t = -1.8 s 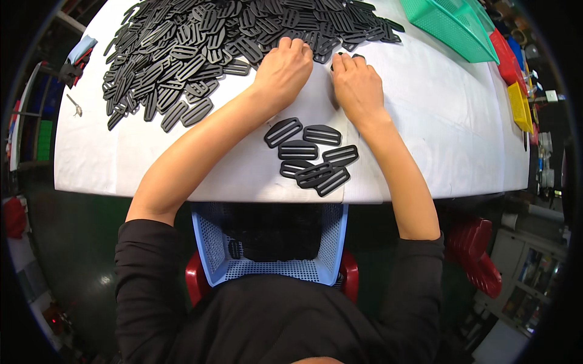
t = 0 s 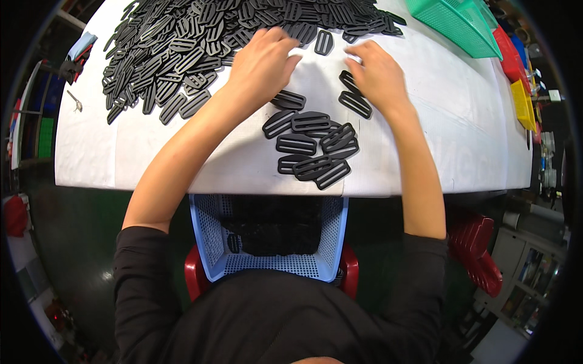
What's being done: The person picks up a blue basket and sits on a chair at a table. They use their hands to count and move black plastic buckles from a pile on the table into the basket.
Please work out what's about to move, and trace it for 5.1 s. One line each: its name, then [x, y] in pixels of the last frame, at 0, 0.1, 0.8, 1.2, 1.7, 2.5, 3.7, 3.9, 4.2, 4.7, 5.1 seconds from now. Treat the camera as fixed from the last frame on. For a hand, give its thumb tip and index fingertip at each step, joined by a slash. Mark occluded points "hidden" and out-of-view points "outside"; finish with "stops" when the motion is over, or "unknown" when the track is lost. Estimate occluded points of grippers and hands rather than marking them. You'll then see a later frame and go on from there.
black plastic buckle: [323, 43] [323, 41] [339, 68] hidden hidden hidden hidden hidden hidden hidden hidden
black plastic buckle: hidden hidden hidden hidden hidden hidden [271, 143] [277, 154] stops
black plastic buckle: hidden hidden hidden hidden hidden hidden [217, 93] [217, 93] [229, 86] [249, 161] [249, 161]
black plastic buckle: hidden hidden hidden hidden hidden hidden hidden hidden hidden [228, 93] [241, 142]
left hand: [296, 59]/[293, 45] [308, 44]/[304, 29] [301, 74]/[306, 66] [293, 118]/[300, 111] [273, 204]/[279, 196] [187, 75]/[171, 64] [245, 170]/[249, 155] [240, 158]/[244, 143] [228, 99]/[226, 81] [221, 102]/[225, 85] [185, 96]/[190, 72]
right hand: [345, 63]/[346, 53] [322, 49]/[330, 39] [343, 67]/[342, 62] [315, 116]/[315, 115] [290, 199]/[290, 192] [224, 142]/[225, 97] [293, 139]/[288, 131] [293, 142]/[292, 132] [258, 94]/[261, 80] [282, 99]/[286, 79] [303, 96]/[296, 83]

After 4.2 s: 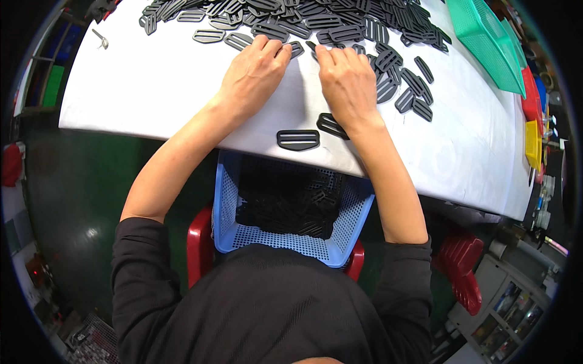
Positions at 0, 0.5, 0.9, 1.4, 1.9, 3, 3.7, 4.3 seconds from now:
black plastic buckle: [291, 50] [296, 128] [296, 128] [296, 128] [296, 128] hidden hidden hidden
black plastic buckle: hidden [292, 56] [293, 107] [293, 107] [293, 107] hidden hidden hidden
black plastic buckle: hidden [343, 66] [348, 72] [333, 106] [333, 106] hidden hidden hidden
black plastic buckle: [239, 41] [239, 41] [250, 47] [274, 82] [265, 95] hidden hidden hidden
black plastic buckle: hidden hidden hidden [263, 32] [317, 88] hidden hidden hidden
black plastic buckle: hidden hidden hidden hidden hidden hidden [366, 84] [330, 113]
black plastic buckle: hidden hidden hidden hidden hidden [401, 102] [401, 102] [391, 110]
left hand: [283, 64]/[285, 46] [279, 63]/[288, 48] [238, 49]/[250, 27] [261, 93]/[268, 77] [217, 38]/[213, 27] [377, 71]/[377, 57] [328, 112]/[332, 101] [326, 103]/[328, 97]
right hand: [315, 66]/[321, 54] [337, 77]/[346, 59] [359, 79]/[354, 66] [284, 39]/[280, 35] [341, 80]/[335, 71] [370, 96]/[387, 87] [370, 115]/[385, 97] [382, 122]/[376, 100]

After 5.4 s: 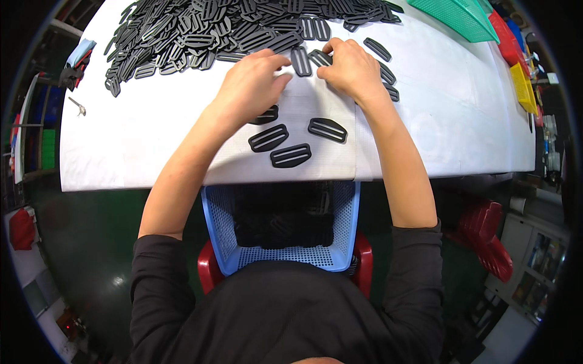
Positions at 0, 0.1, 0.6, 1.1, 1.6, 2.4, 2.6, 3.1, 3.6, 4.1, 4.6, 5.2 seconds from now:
black plastic buckle: [322, 60] [325, 62] [316, 111] [316, 111] [316, 111] [316, 111] [316, 111] [316, 111] [316, 111] [316, 111] [307, 118] hidden
black plastic buckle: hidden hidden [343, 68] [323, 96] [323, 96] [323, 96] [323, 96] [323, 96] [323, 96] [323, 96] [318, 95] hidden
black plastic buckle: hidden hidden hidden hidden [360, 91] [360, 91] [360, 91] [360, 91] [359, 88] [351, 100] [350, 120] hidden
black plastic buckle: hidden hidden hidden hidden [346, 59] [378, 71] [377, 67] [372, 62] [372, 62] [372, 62] hidden hidden
black plastic buckle: hidden hidden hidden hidden hidden [298, 69] [297, 86] [293, 84] [289, 82] [289, 82] hidden hidden
black plastic buckle: hidden hidden hidden hidden hidden [314, 51] [314, 51] [323, 50] [305, 69] [305, 69] hidden hidden
left hand: [288, 76]/[286, 64] [303, 70]/[296, 57] [288, 78]/[294, 63] [309, 66]/[292, 51] [305, 63]/[294, 45] [281, 73]/[297, 62] [289, 92]/[301, 78] [311, 60]/[315, 47] [281, 60]/[289, 50] [252, 97]/[260, 82] [304, 111]/[304, 72] [284, 193]/[288, 174]
right hand: [328, 68]/[332, 52] [332, 71]/[335, 57] [344, 77]/[349, 66] [345, 77]/[343, 67] [338, 67]/[338, 49] [377, 69]/[385, 59] [378, 74]/[385, 64] [386, 102]/[388, 87] [351, 93]/[369, 70] [349, 82]/[360, 69] [330, 75]/[334, 53] [296, 175]/[294, 156]

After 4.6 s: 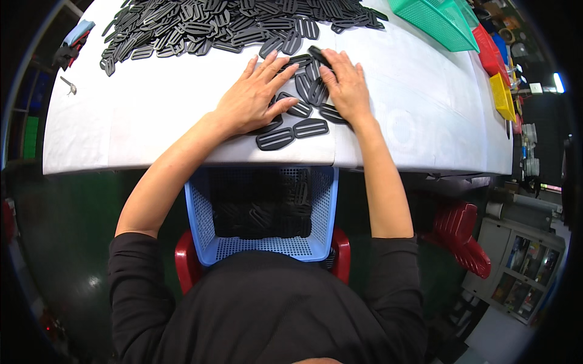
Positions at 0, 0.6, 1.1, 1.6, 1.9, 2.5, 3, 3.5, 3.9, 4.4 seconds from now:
black plastic buckle: hidden hidden hidden hidden hidden [231, 92] [209, 105] [219, 131] [218, 138] [218, 138]
black plastic buckle: hidden hidden hidden hidden hidden hidden [251, 99] [250, 96] [258, 116] [262, 143]
left hand: [292, 101]/[295, 65] [269, 175]/[274, 156] [251, 124]/[262, 116] [247, 130]/[258, 120] [268, 117]/[276, 98] [238, 129]/[243, 113] [220, 116]/[210, 104] [208, 124]/[213, 115] [234, 98]/[225, 75] [208, 83]/[208, 64]
right hand: [319, 71]/[323, 52] [282, 158]/[281, 140] [380, 24]/[394, 20] [350, 8]/[342, 8] [326, 26]/[320, 30] [309, 94]/[306, 80] [281, 109]/[280, 93] [260, 111]/[259, 96] [271, 116]/[264, 103] [278, 72]/[268, 70]

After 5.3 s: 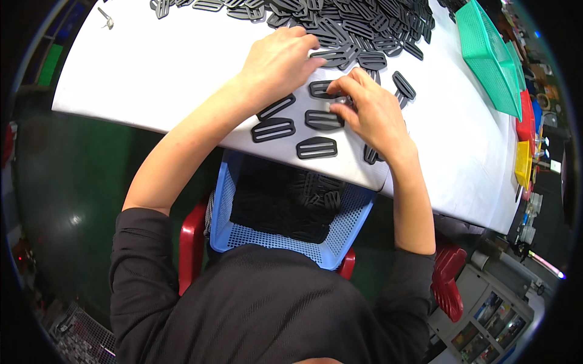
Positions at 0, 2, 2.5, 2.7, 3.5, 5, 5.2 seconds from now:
black plastic buckle: hidden [367, 143] [388, 140] [381, 158] stops
black plastic buckle: hidden hidden [360, 135] hidden hidden [348, 121] [348, 121]
black plastic buckle: hidden hidden [362, 113] [362, 113] [360, 111] [352, 136] [352, 136]
left hand: [315, 58]/[312, 47] [350, 104]/[369, 88] [322, 109]/[324, 99] [348, 109]/[338, 95] [351, 118]/[352, 104] [320, 84]/[331, 72] [356, 90]/[356, 74]
right hand: [334, 108]/[336, 93] [403, 143]/[410, 134] [379, 152]/[385, 139] [403, 133]/[409, 124] [399, 133]/[409, 123] [388, 114]/[386, 103] [400, 85]/[403, 75]

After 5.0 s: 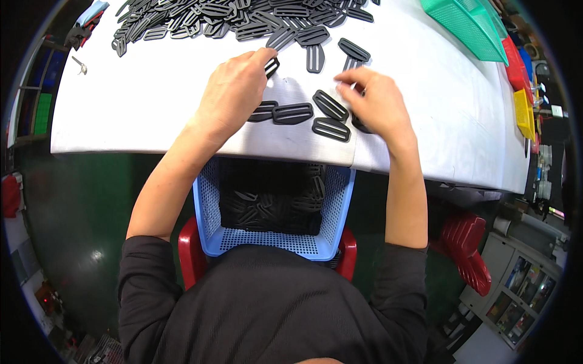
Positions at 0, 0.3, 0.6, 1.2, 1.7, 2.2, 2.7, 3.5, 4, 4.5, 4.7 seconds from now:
black plastic buckle: [352, 66] [352, 66] [352, 66] [352, 66] [360, 78] hidden hidden hidden hidden hidden hidden
black plastic buckle: [354, 49] [350, 46] [378, 58] [380, 60] hidden hidden hidden hidden hidden hidden hidden
black plastic buckle: hidden hidden hidden hidden hidden [284, 65] [284, 65] [284, 65] [284, 65] [300, 103] [298, 123]
left hand: [261, 75]/[270, 61] [296, 69]/[293, 54] [310, 69]/[303, 58] [304, 49]/[308, 34] [288, 59]/[292, 51] [288, 114]/[296, 87] [278, 121]/[283, 112] [224, 5]/outside [286, 40]/[290, 16] [289, 122]/[300, 99] [277, 109]/[297, 89]
right hand: [342, 84]/[339, 74] [353, 53]/[354, 43] [366, 57]/[373, 44] [373, 60]/[375, 49] [354, 75]/[361, 59] [300, 110]/[311, 89] [308, 193]/[316, 181] unknown

